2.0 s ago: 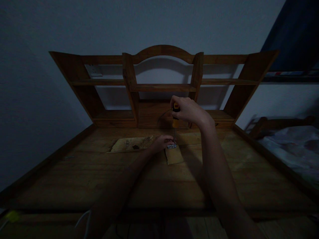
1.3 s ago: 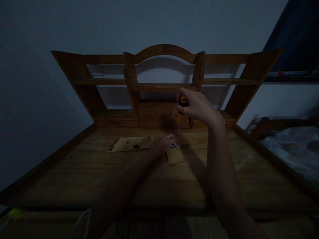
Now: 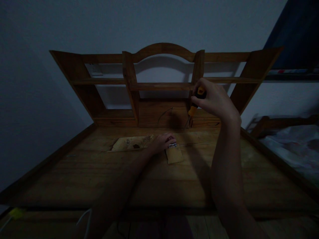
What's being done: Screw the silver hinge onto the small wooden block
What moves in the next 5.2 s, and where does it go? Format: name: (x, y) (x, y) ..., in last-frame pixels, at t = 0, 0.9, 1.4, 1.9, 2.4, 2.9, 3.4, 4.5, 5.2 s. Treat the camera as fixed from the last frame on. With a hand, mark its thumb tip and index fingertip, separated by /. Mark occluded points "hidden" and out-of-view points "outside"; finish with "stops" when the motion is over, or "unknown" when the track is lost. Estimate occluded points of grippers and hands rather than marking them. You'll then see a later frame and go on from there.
yellow and black screwdriver: (194, 108) (194, 109) (194, 110) (193, 110) (188, 118) (187, 115) (165, 121) (158, 115) (157, 116)
left hand: (175, 141)/(175, 141) (176, 142)/(176, 141) (174, 141)/(176, 142) (176, 141)/(176, 142) (174, 140)/(176, 140) (170, 132)/(171, 128) (165, 129)/(164, 129) (157, 125)/(160, 128) (157, 125)/(160, 128)
right hand: (194, 98)/(192, 92) (194, 99)/(193, 93) (193, 100)/(193, 94) (192, 100)/(192, 94) (187, 110)/(186, 107) (186, 108)/(185, 104) (165, 115)/(165, 109) (173, 140)/(175, 140) (174, 141)/(172, 141)

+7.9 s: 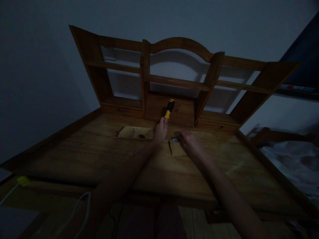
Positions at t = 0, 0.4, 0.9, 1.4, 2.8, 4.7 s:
yellow and black screwdriver: (168, 112) (169, 112) (169, 112) (169, 112) hidden (198, 143)
right hand: (182, 139)/(178, 137) (181, 139)/(177, 136) (182, 139)/(178, 138) (182, 136)/(179, 136) (107, 127)/(105, 120) (195, 145)/(197, 142)

